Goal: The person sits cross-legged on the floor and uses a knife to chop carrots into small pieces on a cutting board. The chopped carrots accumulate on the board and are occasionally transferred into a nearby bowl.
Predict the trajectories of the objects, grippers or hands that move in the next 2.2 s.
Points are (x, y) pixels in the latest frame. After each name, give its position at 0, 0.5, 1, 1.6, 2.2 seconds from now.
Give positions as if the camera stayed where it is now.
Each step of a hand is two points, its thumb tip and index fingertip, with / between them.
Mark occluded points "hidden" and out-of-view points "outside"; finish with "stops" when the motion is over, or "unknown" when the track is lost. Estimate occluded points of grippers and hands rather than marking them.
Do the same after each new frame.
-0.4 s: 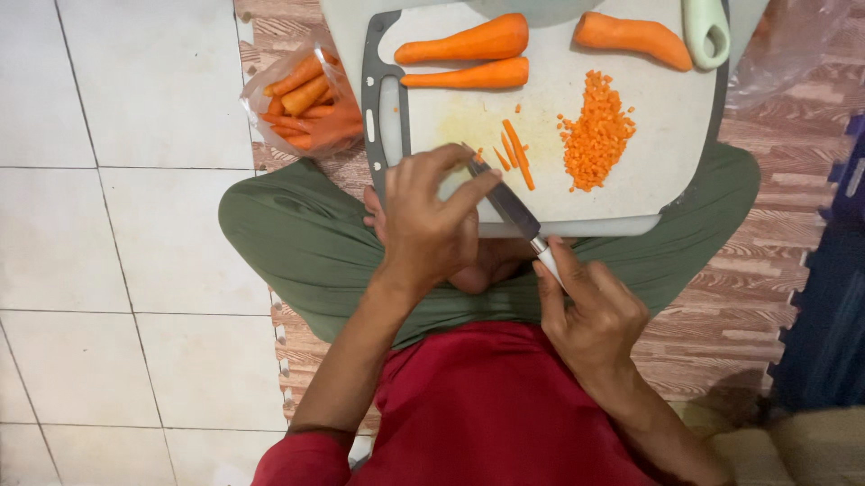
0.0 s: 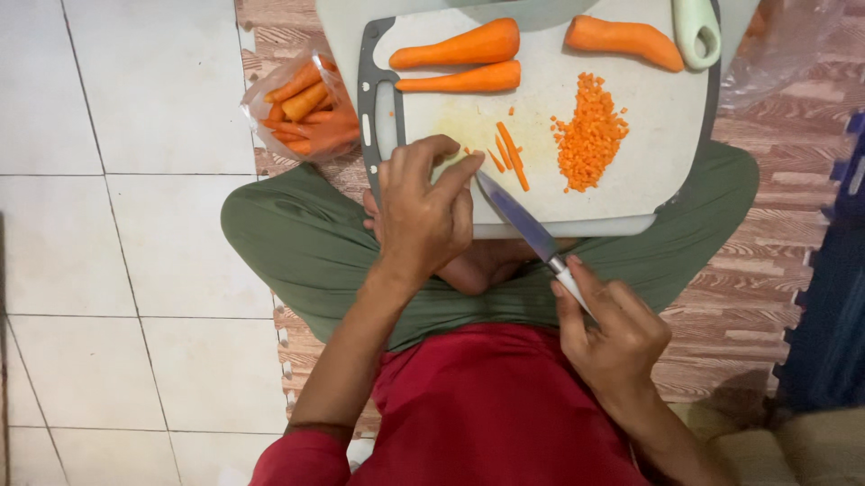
white-handled knife: (547, 251) (579, 255) (578, 246) (615, 238) (555, 204)
bunch of thin carrot sticks: (510, 154) (514, 160) stops
left hand: (455, 176)/(478, 166) (479, 152)/(508, 132) (513, 161)/(520, 158) (515, 142)/(530, 131) (460, 170)/(465, 143)
right hand: (559, 282)/(568, 266) (589, 290)/(600, 266) (592, 278)/(586, 265) (623, 268)/(617, 254) (575, 233)/(571, 222)

